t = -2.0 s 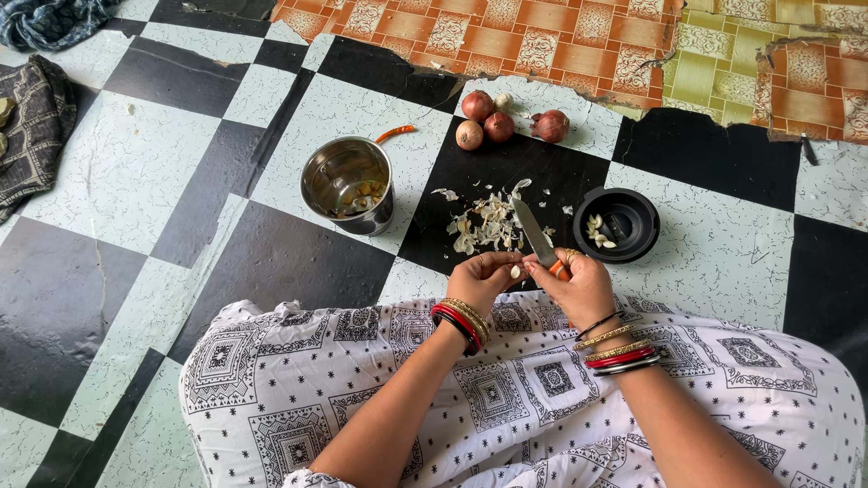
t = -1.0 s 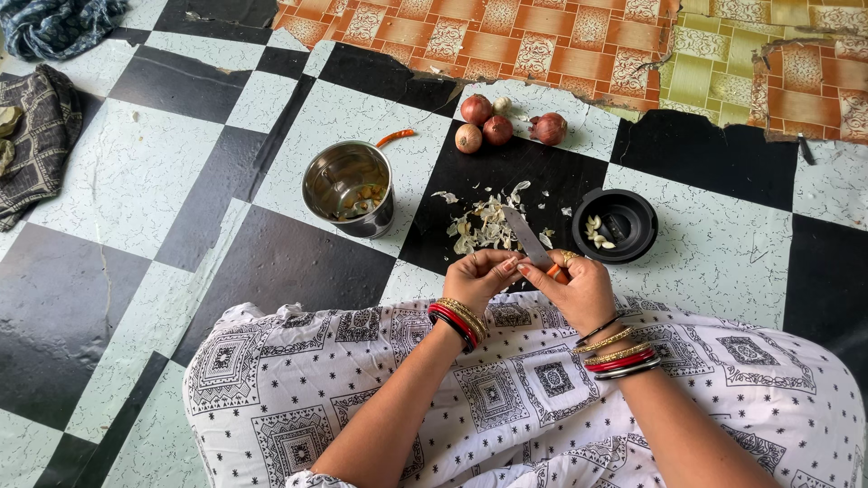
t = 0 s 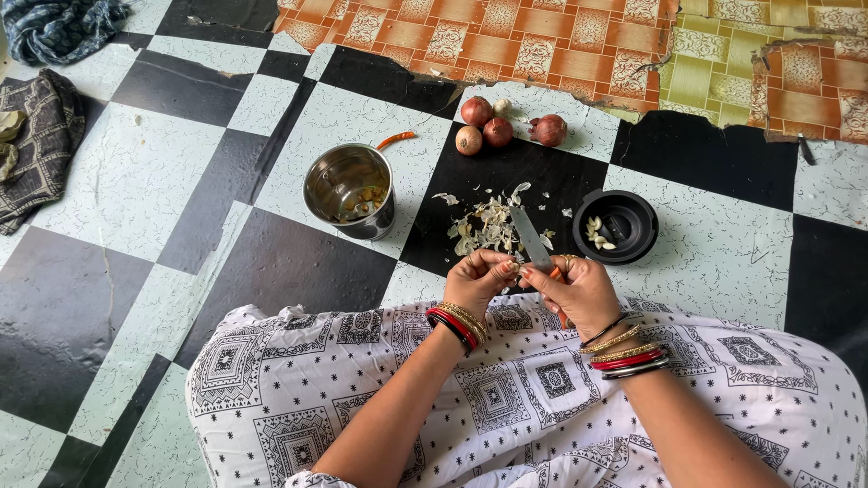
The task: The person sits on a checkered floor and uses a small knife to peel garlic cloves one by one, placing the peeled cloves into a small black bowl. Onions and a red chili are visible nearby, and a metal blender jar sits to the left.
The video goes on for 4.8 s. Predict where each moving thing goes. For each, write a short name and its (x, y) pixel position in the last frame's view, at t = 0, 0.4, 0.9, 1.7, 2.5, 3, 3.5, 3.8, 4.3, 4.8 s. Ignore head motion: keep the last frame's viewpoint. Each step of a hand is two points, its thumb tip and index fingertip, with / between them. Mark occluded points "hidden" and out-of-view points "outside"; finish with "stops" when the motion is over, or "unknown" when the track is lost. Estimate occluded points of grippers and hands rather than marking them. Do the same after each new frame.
small knife with orange handle: (540, 256) (539, 260) (539, 257) (547, 253) (569, 249) (556, 251) (553, 255) (554, 255) (549, 262) (577, 249)
left hand: (507, 264)/(508, 261) (512, 269)/(512, 267) (511, 263)/(511, 262) (516, 264)/(521, 263) (506, 256)/(513, 252) (524, 270)/(526, 253) (523, 271)/(526, 259) (523, 271)/(526, 259) (525, 275)/(527, 266) (525, 270)/(522, 250)
right hand: (530, 275)/(526, 276) (529, 281)/(530, 278) (531, 279)/(527, 277) (532, 277)/(534, 275) (543, 263)/(545, 259) (528, 267)/(534, 257) (528, 269)/(536, 262) (529, 265)/(536, 257) (533, 264)/(538, 262) (542, 255)/(543, 256)

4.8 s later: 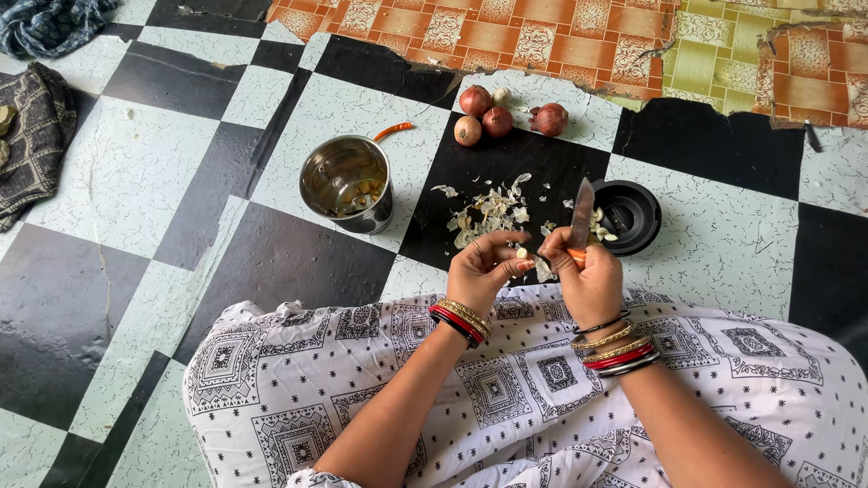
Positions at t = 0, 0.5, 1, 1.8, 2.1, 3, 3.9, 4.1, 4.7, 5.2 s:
small knife with orange handle: (578, 240) (569, 248) (563, 256) (566, 253) (570, 242) (568, 246) (554, 272) (558, 259) (624, 283) (636, 419)
garlic clove: (522, 252) (526, 254) (526, 255) (529, 260) (525, 255) (527, 258) (553, 462) (553, 462) (553, 462) hidden
left hand: (525, 262)/(522, 242) (522, 258)/(518, 247) (515, 254)/(516, 251) (522, 260)/(518, 247) (522, 260)/(515, 241) (525, 256)/(523, 258) (517, 251)/(519, 274) (519, 250)/(517, 276) (568, 355)/(575, 348) (530, 445)/(565, 429)
right hand: (543, 246)/(543, 247) (536, 253)/(535, 244) (536, 256)/(536, 249) (542, 250)/(546, 243) (542, 250)/(540, 242) (537, 263)/(539, 260) (533, 271)/(535, 265) (540, 267)/(544, 277) (583, 286)/(579, 277) (600, 424)/(589, 414)

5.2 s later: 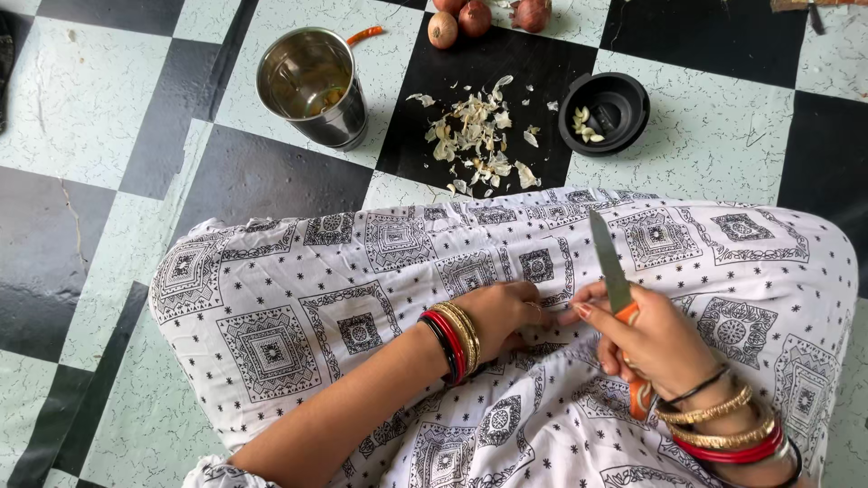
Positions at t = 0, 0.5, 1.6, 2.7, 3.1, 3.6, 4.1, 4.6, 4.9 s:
small knife with orange handle: (621, 304) (626, 285) (560, 164) (550, 164) (555, 158) (555, 159) (553, 158) (549, 159) (559, 152)
left hand: (517, 341)/(551, 324) (526, 334)/(532, 321) (513, 164)/(515, 178) (511, 160)/(507, 186) (493, 156)/(502, 170) (506, 155)/(500, 151) (508, 159)/(509, 160) (502, 160)/(506, 162) (493, 155)/(497, 153)
right hand: (585, 311)/(574, 306) (591, 293)/(580, 283) (518, 175)/(524, 174) (522, 169)/(524, 166) (517, 167)/(522, 163) (520, 163)/(523, 152) (513, 169)/(522, 146) (514, 172)/(522, 164) (525, 154)/(533, 143)

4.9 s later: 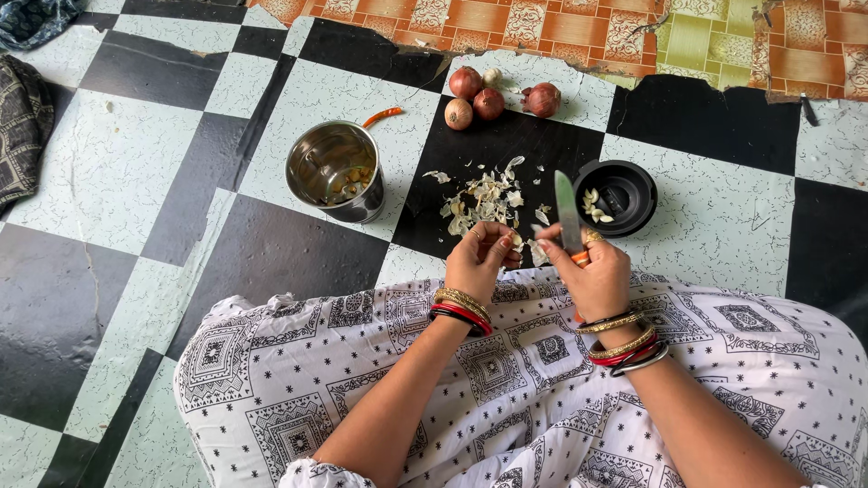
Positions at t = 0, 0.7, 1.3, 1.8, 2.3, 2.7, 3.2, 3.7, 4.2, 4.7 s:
small knife with orange handle: (574, 244) (579, 239) (633, 226) (562, 248) (558, 242) (554, 239) (551, 240) stops
garlic clove: (517, 243) (518, 241) (596, 210) hidden hidden hidden hidden hidden hidden hidden
garlic clove: hidden hidden hidden hidden hidden hidden hidden (479, 216) (486, 242) (517, 247)
left hand: (508, 238)/(511, 235) (513, 240)/(519, 235) (525, 295)/(516, 305) (506, 282)/(499, 285) (456, 202)/(451, 200) (467, 210)/(458, 203) (464, 202)/(465, 192) (479, 215)/(481, 207) (489, 247)/(484, 232) (511, 250)/(503, 244)
right hand: (541, 243)/(548, 233) (547, 240)/(554, 231) (614, 206)/(611, 202) (544, 246)/(537, 238) (543, 245)/(534, 239) (540, 243)/(531, 238) (538, 245)/(529, 240) (530, 254)/(526, 244) (526, 257)/(521, 245) (524, 252)/(525, 252)

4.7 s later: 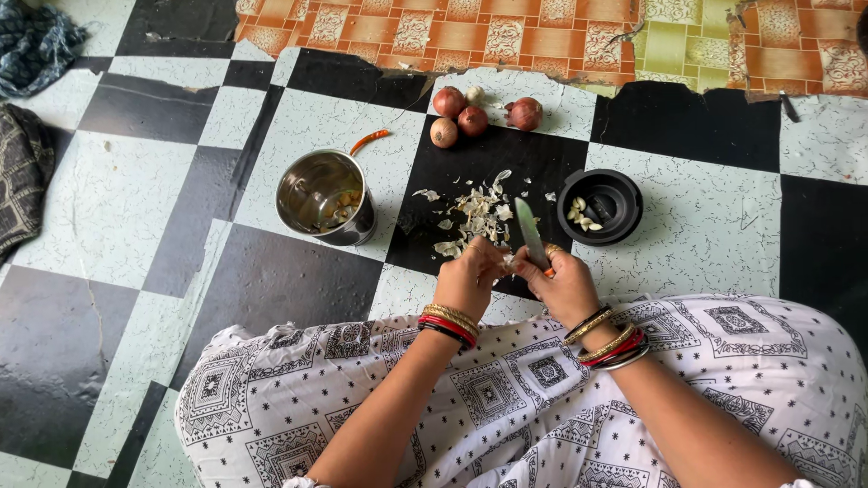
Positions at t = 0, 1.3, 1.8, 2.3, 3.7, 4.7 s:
small knife with orange handle: (538, 256) (527, 250) (525, 256) stops
left hand: (501, 264)/(494, 259) (506, 259)/(510, 251) stops

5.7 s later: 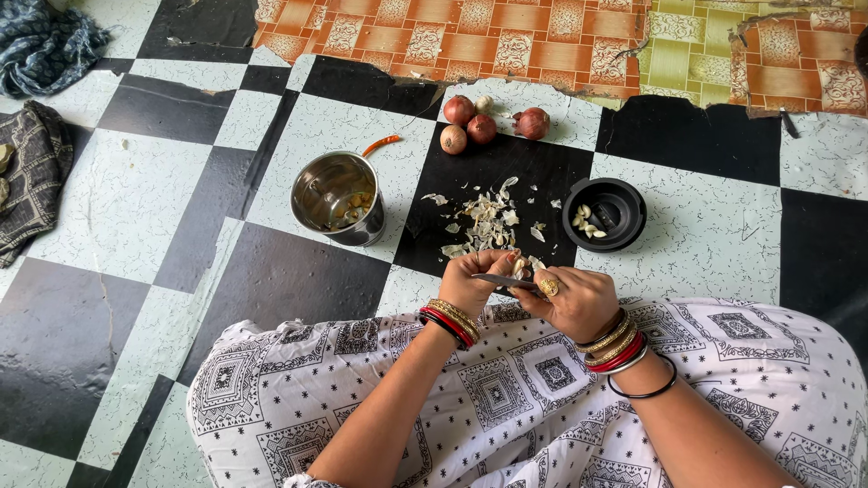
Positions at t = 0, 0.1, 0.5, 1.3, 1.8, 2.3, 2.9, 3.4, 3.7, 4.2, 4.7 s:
small knife with orange handle: (522, 283) (523, 293) (553, 246) (548, 256) (550, 255) (554, 250) (548, 252) (546, 249) (548, 250) (549, 254) (546, 257)
left hand: (508, 257)/(515, 259) (505, 255)/(514, 256) (496, 250)/(505, 250) (513, 268)/(516, 255) (516, 274)/(520, 259) (512, 259)/(518, 258) (506, 258)/(510, 256) (506, 251)/(512, 244) (514, 258)/(516, 251) stops
right hand: (512, 294)/(540, 283) (510, 301)/(539, 293) (540, 256)/(548, 256) (531, 263)/(538, 262) (531, 264)/(546, 267) (538, 265)/(539, 268) (530, 272)/(530, 274) (531, 264)/(526, 259) (531, 262)/(529, 263) (531, 267)/(528, 265) (529, 269)/(526, 273)

